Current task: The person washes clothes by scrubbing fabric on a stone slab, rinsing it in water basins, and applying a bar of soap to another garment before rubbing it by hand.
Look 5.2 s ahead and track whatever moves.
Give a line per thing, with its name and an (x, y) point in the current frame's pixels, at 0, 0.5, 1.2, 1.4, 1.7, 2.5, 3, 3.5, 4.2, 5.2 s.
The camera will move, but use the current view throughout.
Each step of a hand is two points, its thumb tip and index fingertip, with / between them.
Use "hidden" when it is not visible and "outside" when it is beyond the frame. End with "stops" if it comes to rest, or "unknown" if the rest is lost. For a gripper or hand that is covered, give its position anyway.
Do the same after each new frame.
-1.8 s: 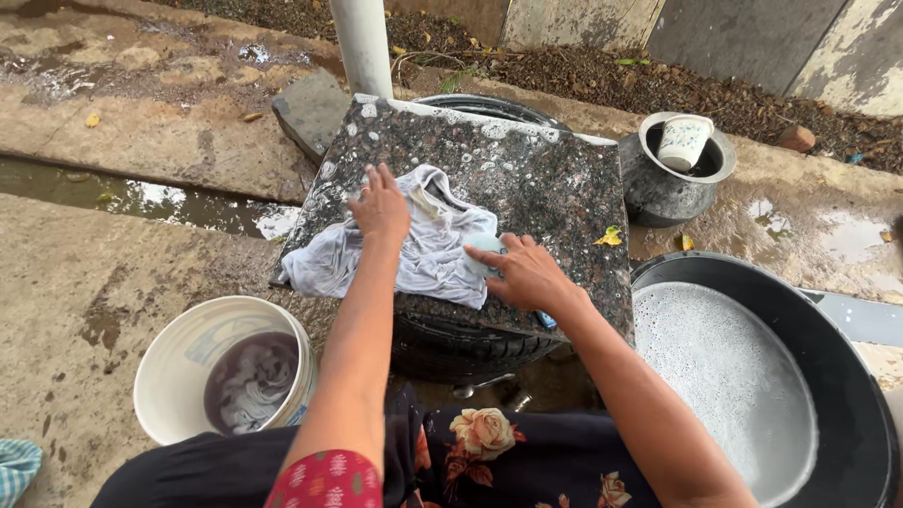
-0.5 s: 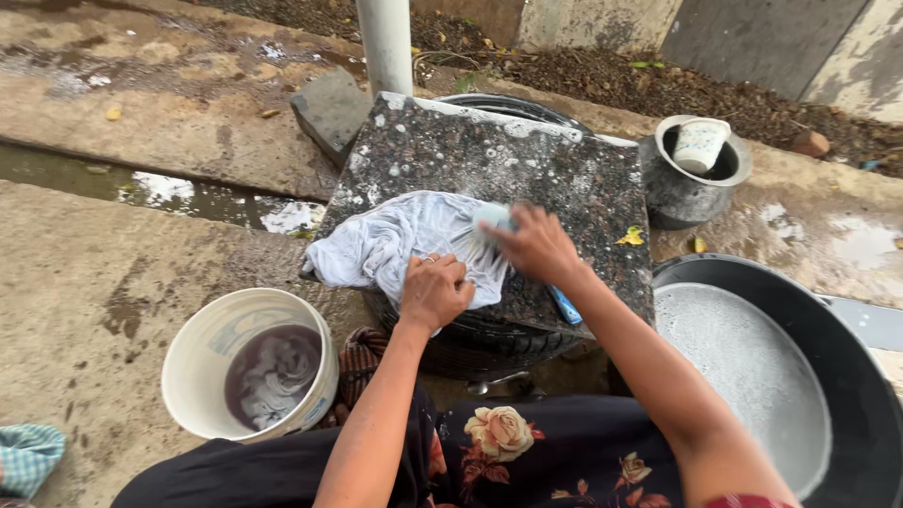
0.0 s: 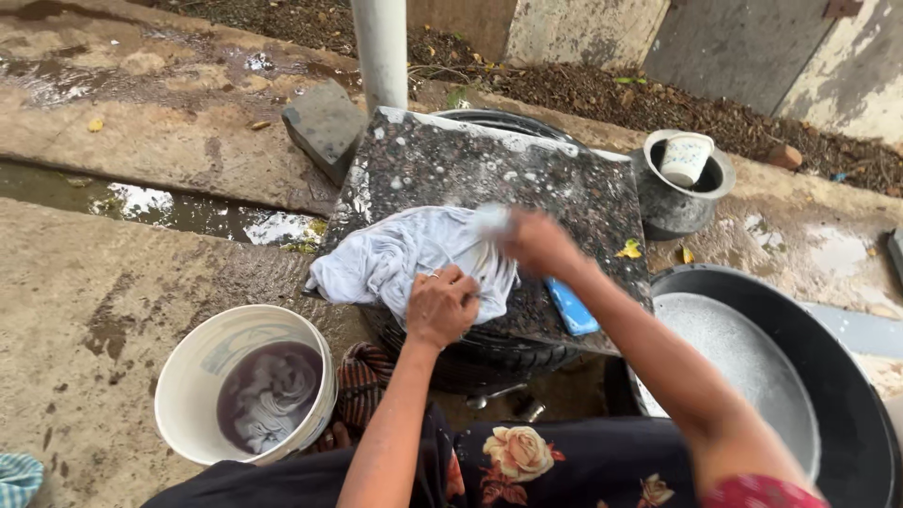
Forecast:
wet white garment: (409, 254) (416, 249) (416, 249) (413, 241) (413, 242) (397, 265) (402, 264) (400, 264) (388, 280) (381, 279)
pale blue scrub brush with flower print: (495, 223) (526, 212) (519, 205) (505, 221) (503, 232) (612, 264) stops
blue soap bar: (571, 306) (571, 306) (571, 306) (571, 306) (571, 306) (560, 292) (567, 278) (548, 264) (441, 266) (450, 243)
left hand: (473, 296)/(471, 293) (472, 290)/(467, 290) (475, 287)/(468, 283) (474, 288)/(468, 286) (473, 282)/(467, 280) (467, 269)/(463, 268) (466, 274)/(462, 268) (468, 278)/(461, 271) (406, 262)/(451, 260) (386, 266)/(458, 253)
right hand: (496, 240)/(494, 221) (521, 246)/(508, 228) (518, 232)/(507, 213) (508, 238)/(503, 227) (523, 243)/(508, 231) (542, 305)/(551, 266) (570, 258)/(567, 238) (560, 218)/(537, 221) (438, 274)/(442, 239) (454, 252)/(448, 234)

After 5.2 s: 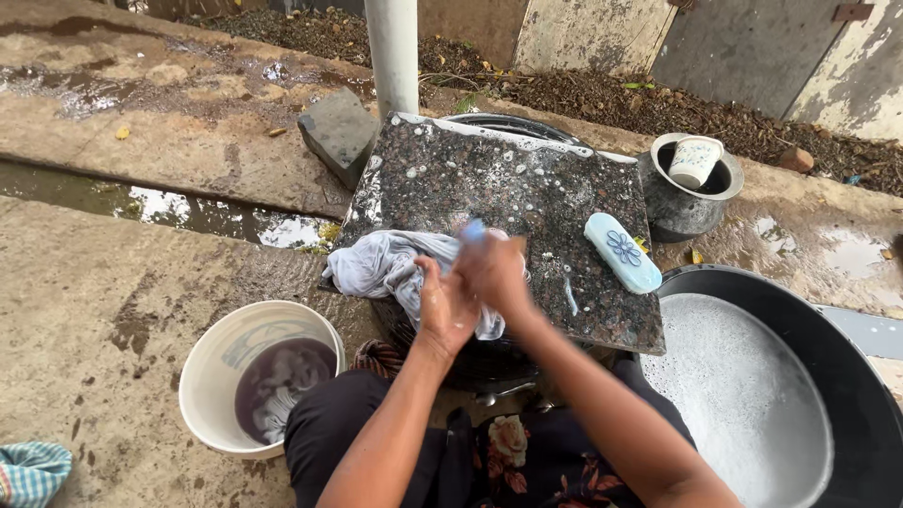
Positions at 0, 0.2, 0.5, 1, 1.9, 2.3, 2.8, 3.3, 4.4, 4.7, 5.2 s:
wet white garment: (405, 270) (409, 271) (411, 261) (403, 271) (453, 294) (424, 288) (420, 278) (435, 277) (422, 282) (417, 268) (417, 280)
blue soap bar: (473, 233) (471, 229) (452, 261) (475, 236) (544, 262) (579, 276) stops
left hand: (409, 256)/(478, 244) (418, 268)/(476, 254) (411, 265)/(476, 252) (411, 259)/(480, 255) (478, 247)/(476, 249) (476, 242)/(491, 247) (476, 244)/(486, 252) (492, 244)/(499, 249) (475, 247)/(489, 245) (450, 240)/(469, 235) (456, 233)/(480, 237)
right hand: (473, 244)/(468, 227) (457, 249)/(449, 223) (445, 277)/(440, 250) (462, 259)/(460, 233) (519, 208)/(515, 221) (482, 231)/(486, 247) (475, 232)/(473, 238) (499, 204)/(497, 202) (468, 245)/(468, 231) (459, 248)/(463, 250) (478, 221)/(482, 219)

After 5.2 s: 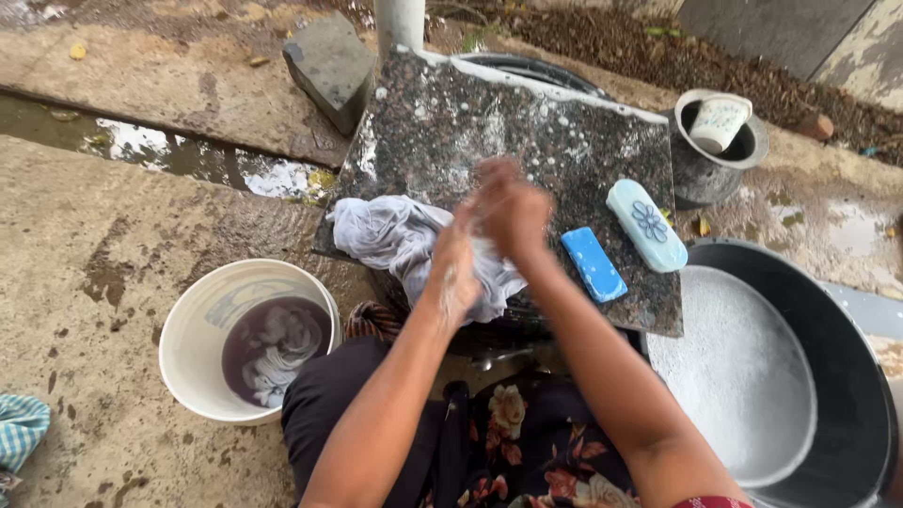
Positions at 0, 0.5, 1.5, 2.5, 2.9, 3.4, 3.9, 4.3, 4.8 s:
wet white garment: (418, 248) (424, 248) (412, 231) (416, 231) (415, 228) (418, 238) (460, 245) (460, 251) (414, 232)
left hand: (465, 201)/(489, 207) (478, 214)/(494, 215) (456, 198)/(485, 203) (470, 178)/(482, 206) (478, 189)/(494, 201) (473, 193)/(488, 191) (472, 190)/(463, 162) (490, 199)/(485, 194) (463, 200)/(476, 196)
right hand: (488, 189)/(492, 187) (482, 188)/(484, 184) (451, 229)/(459, 192) (478, 181)/(475, 176) (462, 207)/(461, 203) (490, 166)/(493, 171) (529, 171)/(515, 183) (541, 175)/(542, 169) (462, 199)/(463, 208)

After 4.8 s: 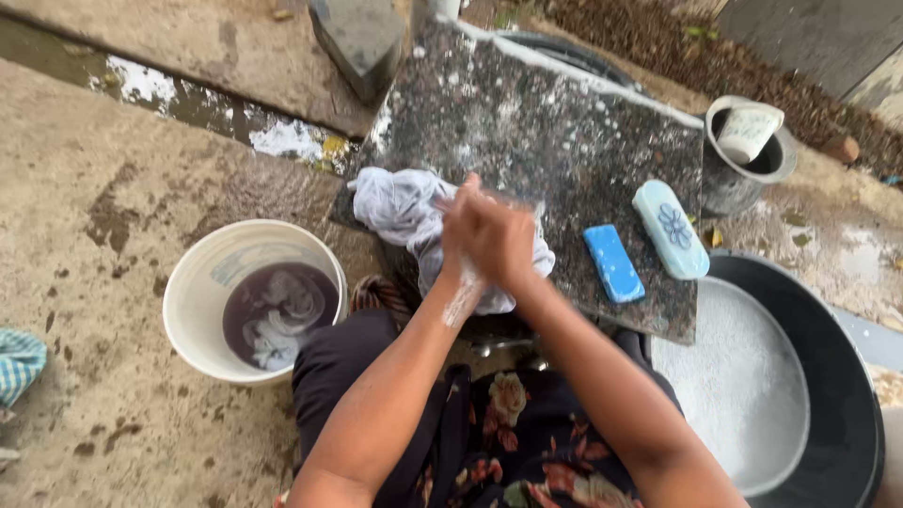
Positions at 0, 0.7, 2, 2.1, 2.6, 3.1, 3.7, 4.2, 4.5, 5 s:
wet white garment: (426, 223) (430, 228) (420, 224) (408, 219) (427, 238) (426, 238) (435, 236) stops
left hand: (478, 196)/(492, 193) (484, 176)/(503, 204) (471, 166)/(481, 194) (455, 168)/(471, 189) (473, 188)/(493, 209) (484, 193)/(498, 221) (493, 186)/(521, 199) (477, 183)/(485, 221) (484, 189)/(508, 200) (487, 191)/(506, 211)
right hand: (478, 194)/(477, 203) (493, 169)/(503, 180) (483, 192)/(482, 186) (466, 206)/(464, 198) (478, 208)/(481, 194) (504, 186)/(500, 179) (522, 158)/(522, 151) (492, 191)/(494, 187) (505, 171)/(506, 166) (511, 162)/(512, 160)

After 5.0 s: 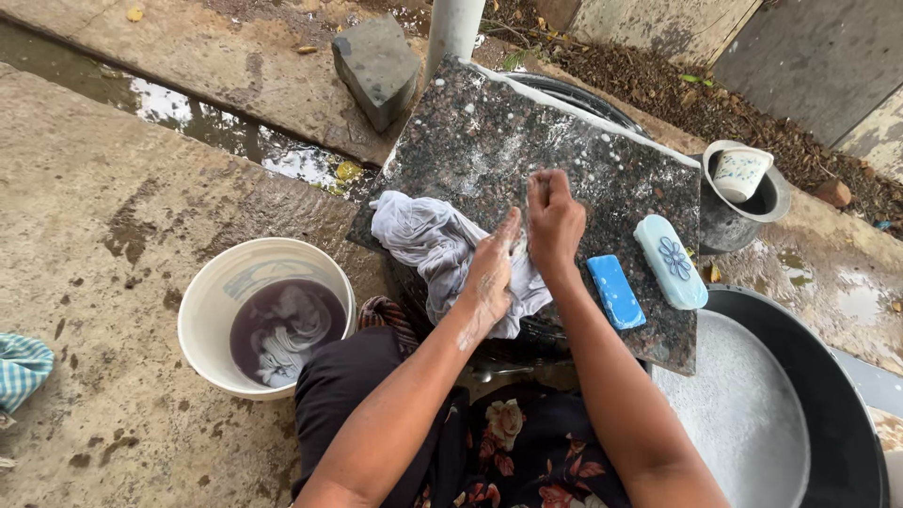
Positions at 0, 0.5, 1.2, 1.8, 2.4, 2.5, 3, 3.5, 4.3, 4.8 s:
wet white garment: (449, 253) (450, 259) (437, 254) (449, 254) (486, 273) (491, 276) (457, 239) (456, 232) (448, 222) (467, 231)
blue soap bar: (615, 291) (615, 291) (615, 291) (615, 291) (615, 291) (615, 291) (615, 291) (615, 291) (589, 267) (579, 268)
left hand: (501, 213)/(519, 233) (507, 226)/(525, 229) (486, 211)/(503, 245) (490, 201)/(502, 235) (504, 207)/(509, 204) (522, 223)/(521, 220) (529, 246)/(515, 247) (538, 219)/(541, 214) (522, 250)/(517, 205) (418, 234)/(388, 179)
right hand: (525, 186)/(526, 184) (536, 196)/(535, 188) (495, 213)/(490, 209) (543, 176)/(523, 191) (560, 186)/(557, 191) (570, 184)/(566, 189) (614, 174)/(605, 171) (635, 171)/(639, 171) (577, 286)/(583, 243) (559, 281)/(563, 247)

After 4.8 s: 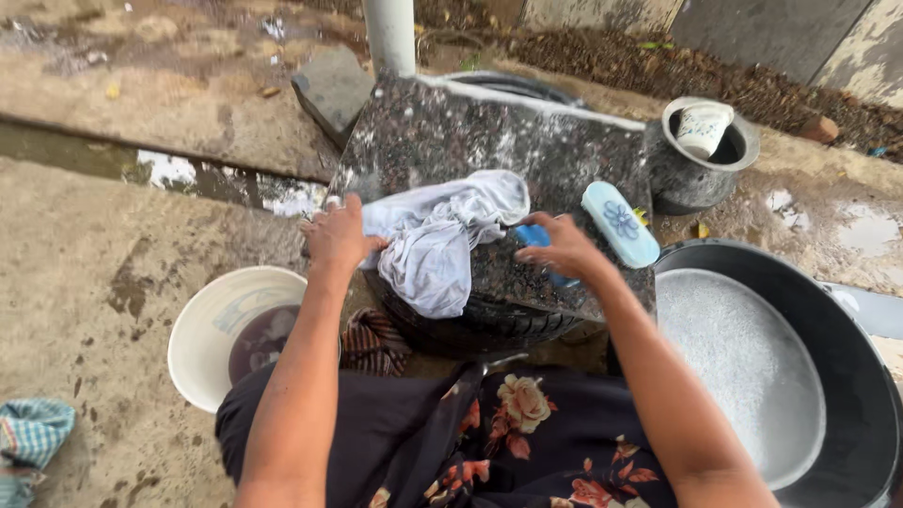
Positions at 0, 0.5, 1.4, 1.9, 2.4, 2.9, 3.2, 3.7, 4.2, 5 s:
wet white garment: (435, 230) (527, 99) (468, 196) (466, 184) (476, 193) (485, 177) (470, 199) (487, 208) (572, 65) (467, 195)
blue soap bar: (538, 241) (581, 240) (483, 160) (481, 145) (444, 151) (438, 195) (506, 168) (549, 233) (606, 231) (456, 178)
left hand: (389, 241)/(352, 195) outside/(495, 11) (411, 235)/(408, 222) (424, 219)/(411, 217) (424, 223)/(414, 219) (419, 219)/(410, 214) (418, 218)/(407, 212) (449, 241)/(426, 204) (553, 11)/outside (420, 242)/(406, 248)
right hand: (527, 259)/(528, 227) (555, 246)/(561, 221) (471, 188)/(469, 169) (492, 172)/(479, 165) (457, 177)/(451, 169) (459, 210)/(453, 200) (499, 178)/(501, 170) (566, 207)/(551, 204) (628, 209)/(600, 205) (457, 204)/(453, 178)

